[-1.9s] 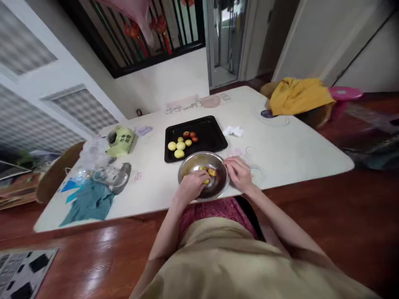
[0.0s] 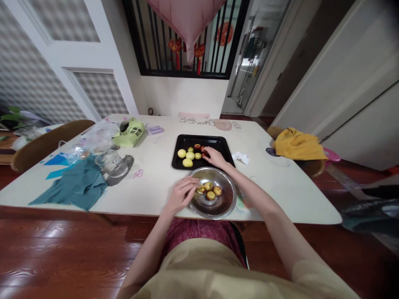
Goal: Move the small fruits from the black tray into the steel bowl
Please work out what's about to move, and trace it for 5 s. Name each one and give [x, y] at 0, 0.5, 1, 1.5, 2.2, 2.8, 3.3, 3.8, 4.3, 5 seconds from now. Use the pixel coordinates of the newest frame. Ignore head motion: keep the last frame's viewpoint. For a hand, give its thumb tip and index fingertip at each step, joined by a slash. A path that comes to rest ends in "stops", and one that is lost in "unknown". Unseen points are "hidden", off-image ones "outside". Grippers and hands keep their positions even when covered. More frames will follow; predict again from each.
small red fruit: [204, 154] [218, 161] [220, 196] [217, 201] stops
small yellow-green fruit: [190, 149] [190, 149] [190, 149] [190, 149] [190, 149] [190, 149] [190, 146] [194, 144] [207, 171] [207, 182]
left hand: [195, 188]/[202, 189] [195, 188]/[202, 191] [198, 193]/[205, 195] [199, 196]/[206, 198] [199, 196]/[205, 197] [193, 182]/[201, 184] [191, 148]/[193, 147] [192, 146]/[194, 143] [203, 175]/[207, 172] [199, 182]/[209, 182]
right hand: [204, 157]/[201, 154] [216, 164]/[214, 158] [217, 202]/[215, 197] [217, 203]/[214, 202] [222, 204]/[220, 205] [225, 204]/[219, 200] stops

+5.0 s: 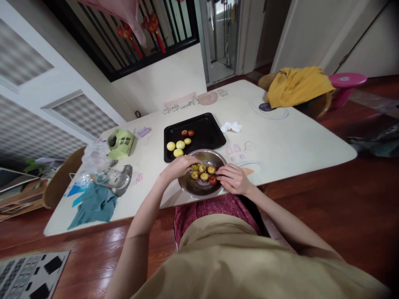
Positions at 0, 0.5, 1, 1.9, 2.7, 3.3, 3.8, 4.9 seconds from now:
small red-and-yellow fruit: [185, 133] [185, 133] [185, 133] [193, 179] [197, 181] stops
left hand: [193, 168]/[202, 165] [188, 146]/[195, 141] [188, 135]/[192, 131] [197, 184]/[198, 176] [196, 185]/[198, 178] [196, 182]/[199, 178] [186, 173]/[190, 171] [185, 176]/[194, 175]
right hand: [220, 181]/[215, 182] [220, 181]/[215, 181] [220, 181]/[216, 181] [220, 182]/[215, 182] [220, 182]/[215, 182] [220, 182]/[215, 182] [221, 182]/[215, 183] [196, 139]/[190, 137]

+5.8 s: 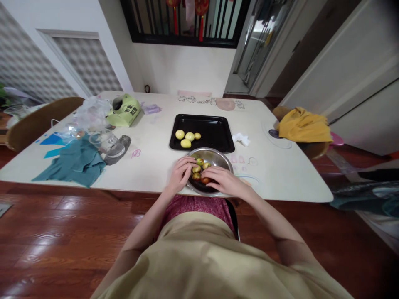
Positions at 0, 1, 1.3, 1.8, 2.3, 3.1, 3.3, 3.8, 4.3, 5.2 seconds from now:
small yellow fruit: [198, 136] [198, 136] [198, 136] [197, 135] [204, 139] [215, 177] [214, 179] stops
right hand: [205, 184]/[201, 182] [211, 177]/[206, 174] [210, 155]/[208, 156] [199, 138]/[194, 132] [204, 144]/[201, 138] [212, 182]/[208, 175] [212, 183]/[208, 176] [213, 184]/[209, 178] [217, 179]/[213, 182] [219, 170]/[211, 168]

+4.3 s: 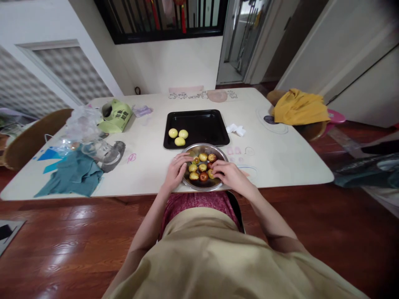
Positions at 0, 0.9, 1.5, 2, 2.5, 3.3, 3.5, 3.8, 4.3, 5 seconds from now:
large yellow fruit: [180, 141] [180, 141] [180, 141] [180, 141] [177, 137] [197, 159] stops
left hand: [187, 164]/[195, 162] [185, 165]/[194, 167] [180, 162]/[189, 159] [183, 142]/[181, 138] [183, 138]/[178, 134] [199, 165]/[203, 154] [198, 167]/[205, 155] [200, 166]/[204, 156] [186, 137]/[188, 129] [185, 139]/[188, 130]
right hand: [214, 173]/[210, 178] [214, 164]/[207, 164] [230, 162]/[221, 157] [227, 163]/[219, 158] stops

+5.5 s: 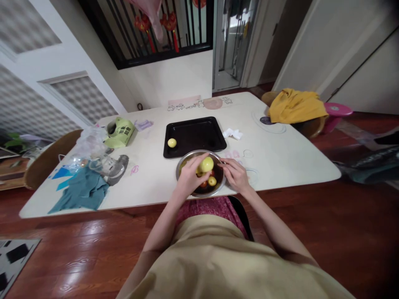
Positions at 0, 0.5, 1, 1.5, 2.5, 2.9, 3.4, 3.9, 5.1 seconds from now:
large yellow fruit: [172, 143] [172, 143] [172, 143] [173, 143] [174, 145] [186, 162] [199, 177] stops
left hand: [208, 170]/[209, 154] [214, 174]/[216, 163] [215, 174]/[215, 161] [176, 145]/[177, 137] [176, 149]/[176, 141] [191, 165]/[186, 157] [205, 183]/[201, 172] [205, 182]/[201, 171] [198, 177]/[196, 169]

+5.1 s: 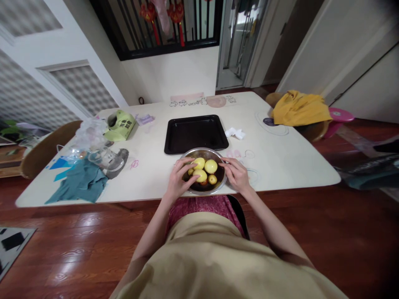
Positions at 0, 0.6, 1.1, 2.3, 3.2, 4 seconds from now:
steel bowl: [203, 171] [203, 171] [203, 171] [204, 172] [201, 137] [196, 133]
small yellow fruit: [213, 179] [213, 179] [213, 179] [213, 179] [208, 143] hidden
large yellow fruit: [199, 164] [199, 164] [199, 164] [199, 164] [195, 135] hidden
large yellow fruit: [211, 166] [211, 166] [211, 166] [211, 166] [204, 135] [192, 134]
large yellow fruit: [200, 176] [200, 176] [200, 176] [200, 176] [196, 145] [187, 142]
left hand: [199, 175]/[198, 166] [184, 167]/[192, 167] [184, 166]/[192, 167] [184, 167]/[192, 167] [202, 145]/[198, 129] [194, 143]/[188, 131]
right hand: [226, 168]/[217, 165] [225, 167]/[217, 166] [225, 167]/[217, 166] [218, 185]/[216, 184] [212, 142]/[214, 147] [202, 131]/[205, 134]

